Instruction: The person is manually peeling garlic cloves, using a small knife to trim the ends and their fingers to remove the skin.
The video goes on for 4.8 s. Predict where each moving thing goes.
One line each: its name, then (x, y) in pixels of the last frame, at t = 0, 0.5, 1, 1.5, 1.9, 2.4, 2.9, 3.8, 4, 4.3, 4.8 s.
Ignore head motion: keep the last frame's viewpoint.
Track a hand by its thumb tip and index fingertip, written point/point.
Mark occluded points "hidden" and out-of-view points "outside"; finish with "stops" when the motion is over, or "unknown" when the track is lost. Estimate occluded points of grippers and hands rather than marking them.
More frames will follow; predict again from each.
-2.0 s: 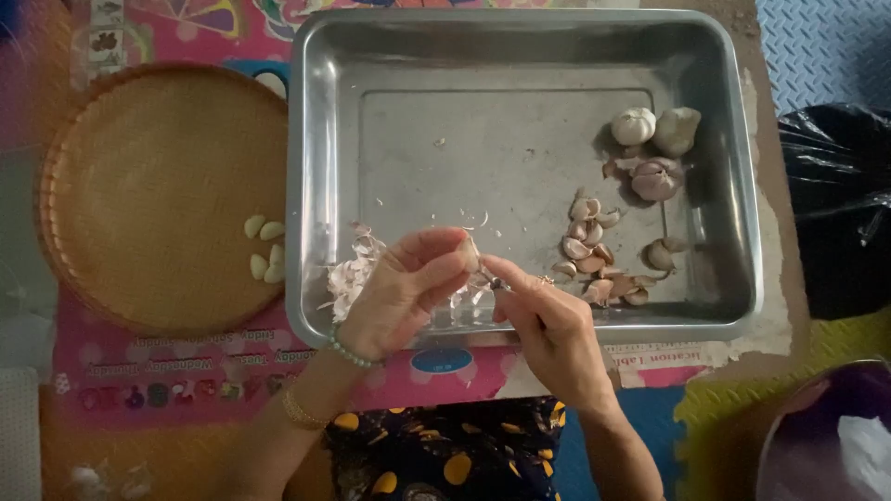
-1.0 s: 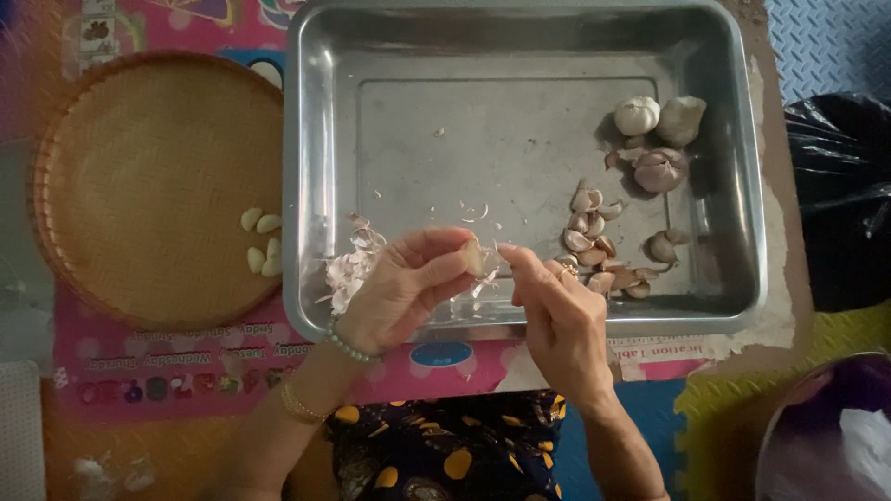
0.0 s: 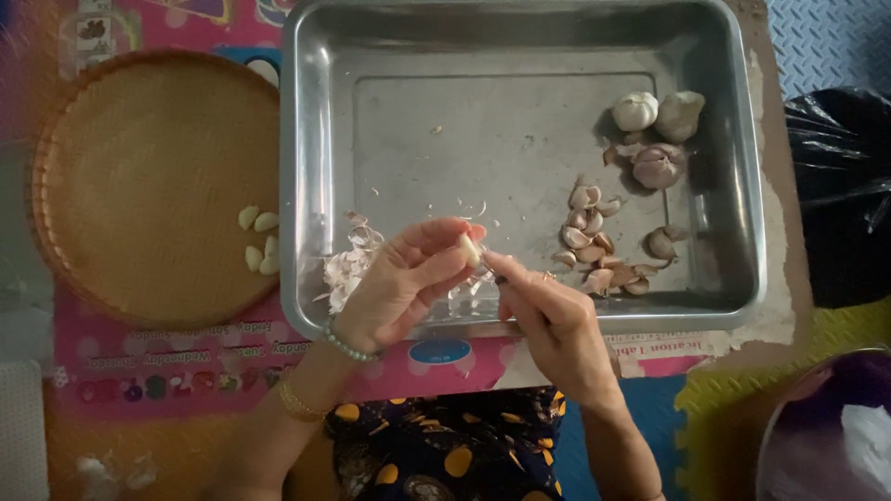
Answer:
small dark-handled knife: (500, 280) (501, 280) (503, 275) (505, 271) (506, 267) (544, 255) (503, 282) hidden hidden hidden hidden
left hand: (456, 252)/(461, 223) (452, 246)/(454, 220) (456, 246)/(456, 223) (457, 252)/(460, 229) (458, 258)/(468, 234) (465, 267)/(469, 242) (461, 259)/(457, 236) (465, 261)/(456, 239) (467, 262)/(456, 244) (470, 262)/(461, 242) (469, 266)/(474, 235)
right hand: (510, 291)/(484, 258) (508, 291)/(499, 249) (496, 286)/(473, 250) (500, 288)/(478, 257) (527, 277)/(503, 249) (555, 262)/(536, 220) (505, 292)/(492, 256) (498, 290)/(480, 258) (496, 290)/(479, 258) (507, 286)/(487, 258) (546, 263)/(531, 234)

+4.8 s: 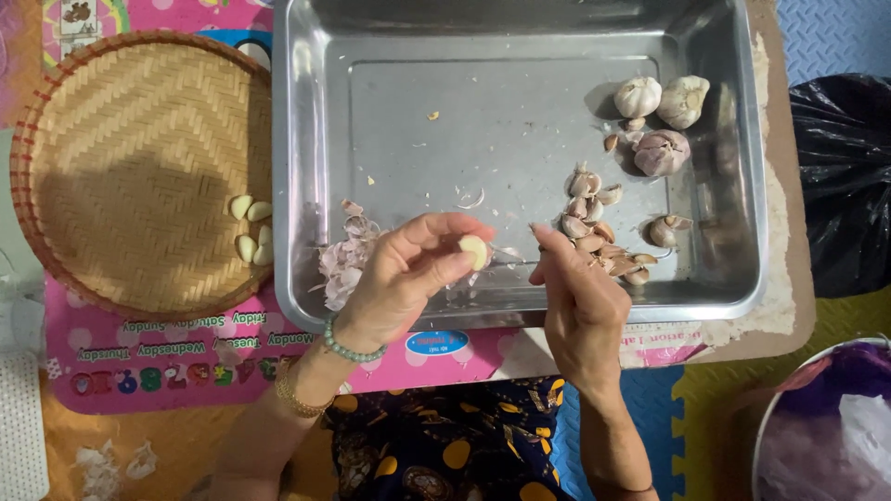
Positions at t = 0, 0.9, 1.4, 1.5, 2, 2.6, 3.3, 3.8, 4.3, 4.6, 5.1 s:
pale garlic clove: (473, 252) (472, 244) (473, 249) (473, 251) (464, 253) (479, 271) (474, 255) (474, 256) (479, 276) (479, 295) (473, 277)
left hand: (470, 257)/(475, 224) (465, 245)/(465, 225) (469, 251)/(469, 230) (466, 247)/(469, 230) (462, 251)/(466, 219) (483, 280)/(491, 249) (467, 254)/(471, 234) (464, 250)/(470, 236) (474, 272)/(483, 251) (474, 301)/(484, 279) (472, 300)/(483, 255)
right hand: (550, 254)/(535, 224) (505, 287)/(487, 247) (507, 280)/(490, 249) (510, 283)/(490, 254) (507, 284)/(482, 261) (535, 273)/(514, 248) (509, 296)/(500, 253) (506, 286)/(479, 264) (524, 272)/(502, 251) (526, 303)/(509, 270) (536, 296)/(520, 261)

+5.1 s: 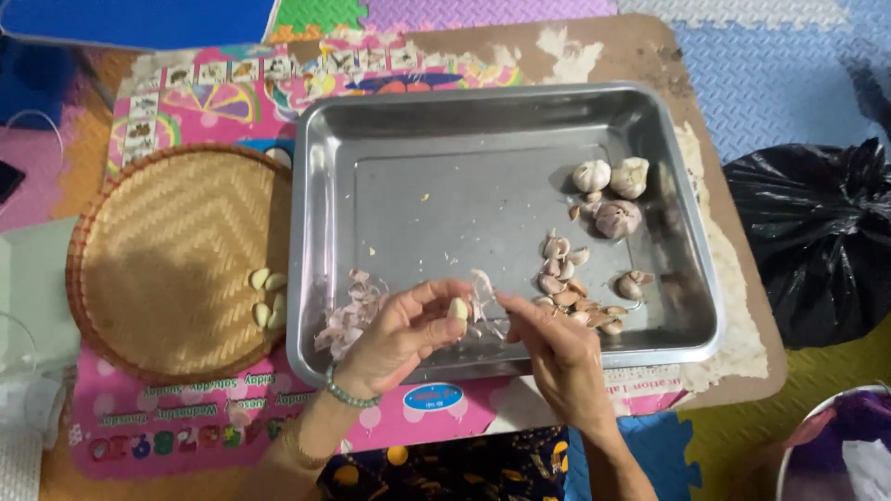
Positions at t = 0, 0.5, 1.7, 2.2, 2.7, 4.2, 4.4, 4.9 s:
pale garlic clove: (459, 310) (467, 292) (469, 287) (468, 289) (471, 296) (467, 291) stops
small dark-handled knife: hidden (535, 291) hidden hidden hidden hidden hidden (497, 309)
left hand: (458, 332)/(468, 289) (465, 311)/(474, 275) (458, 299)/(470, 270) (455, 294)/(469, 270) (462, 291)/(472, 269) (463, 298)/(464, 268) stops
right hand: (519, 327)/(501, 295) (535, 306)/(537, 289) (505, 335)/(486, 296) (505, 335)/(482, 302) (519, 315)/(493, 292) (506, 319)/(480, 287) (506, 316)/(480, 290) (510, 321)/(485, 284)

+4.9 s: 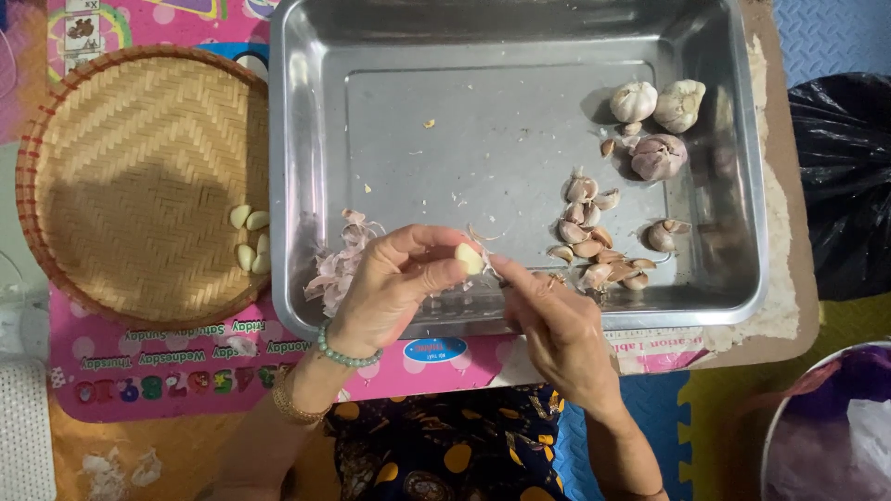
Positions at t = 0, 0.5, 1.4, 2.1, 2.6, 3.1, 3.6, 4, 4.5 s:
right hand: (517, 295)/(490, 255) (509, 294)/(481, 260) (512, 288)/(479, 258) (527, 283)/(503, 250) (510, 291)/(481, 259) (514, 297)/(485, 258) (514, 294)/(484, 264) (517, 289)/(488, 261) (541, 274)/(514, 245)

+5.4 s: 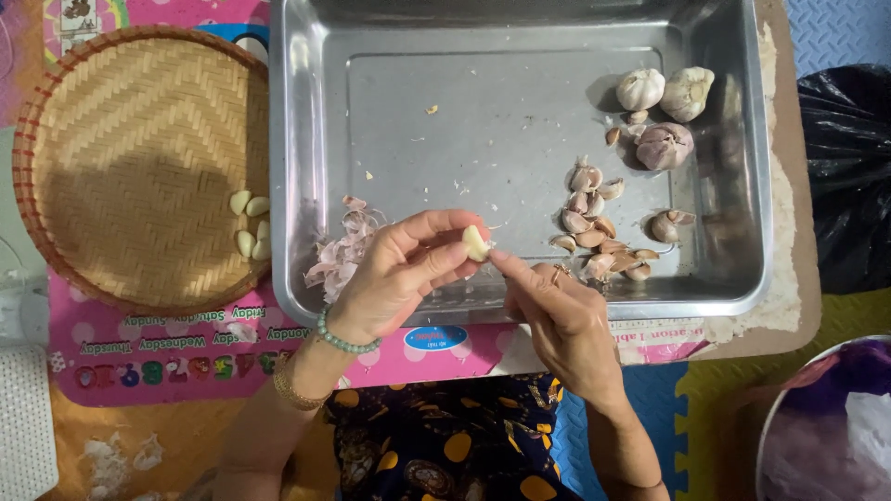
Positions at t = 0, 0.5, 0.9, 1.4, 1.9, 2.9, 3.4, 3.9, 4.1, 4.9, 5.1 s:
left hand: (462, 246)/(475, 217) (464, 250)/(475, 221) (460, 244)/(479, 216) (469, 258)/(486, 233) (457, 242)/(474, 217) (457, 240)/(466, 218) (459, 244)/(469, 221) (459, 244)/(471, 217) (454, 241)/(463, 216) (457, 244)/(468, 223) (457, 244)/(470, 223)
right hand: (516, 286)/(492, 256) (518, 281)/(492, 254) (530, 271)/(506, 241) (510, 285)/(482, 249) (502, 288)/(481, 254) (499, 283)/(475, 253) (504, 280)/(476, 257) (535, 267)/(511, 235) (507, 290)/(492, 246) (507, 282)/(482, 252) (519, 276)/(494, 242)

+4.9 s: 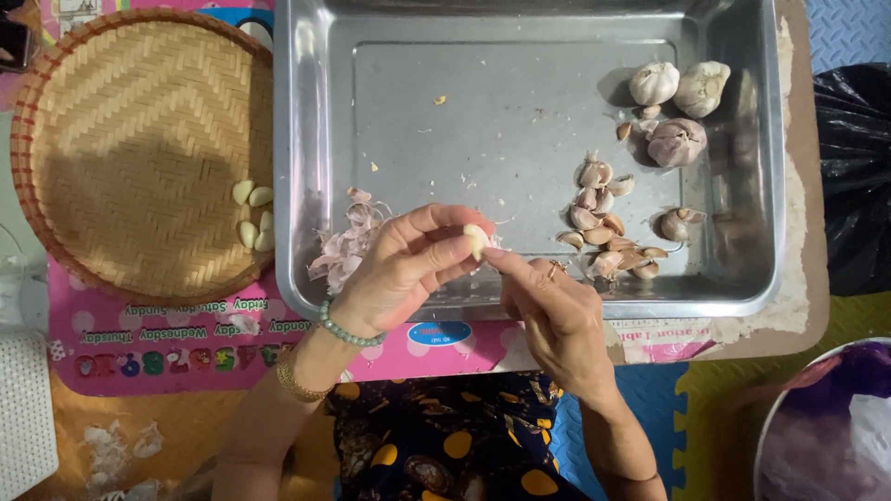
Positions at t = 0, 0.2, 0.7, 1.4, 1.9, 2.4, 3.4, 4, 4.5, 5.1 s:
pale garlic clove: (476, 241) (476, 245) (474, 239) (485, 252) (487, 254) (507, 266) (511, 290) (502, 263) (493, 256) (491, 254)
small dark-handled knife: hidden hidden hidden (554, 271) (563, 272) (566, 277) (590, 265) (566, 273) (533, 285) (514, 284)
left hand: (463, 240)/(475, 219) (463, 241)/(477, 219) (468, 243)/(482, 215) (484, 265)/(479, 232) (481, 263)/(479, 238) (498, 278)/(503, 266) (496, 285)/(504, 257) (488, 266)/(499, 235) (485, 260)/(488, 229) (485, 267)/(490, 230)
right hand: (514, 280)/(488, 250) (526, 275)/(501, 240) (556, 259)/(529, 225) (526, 273)/(536, 259) (529, 269)/(527, 253) (528, 260)/(516, 248) (530, 280)/(536, 237) (578, 268)/(529, 234) (539, 301)/(525, 258) (525, 294)/(504, 258)

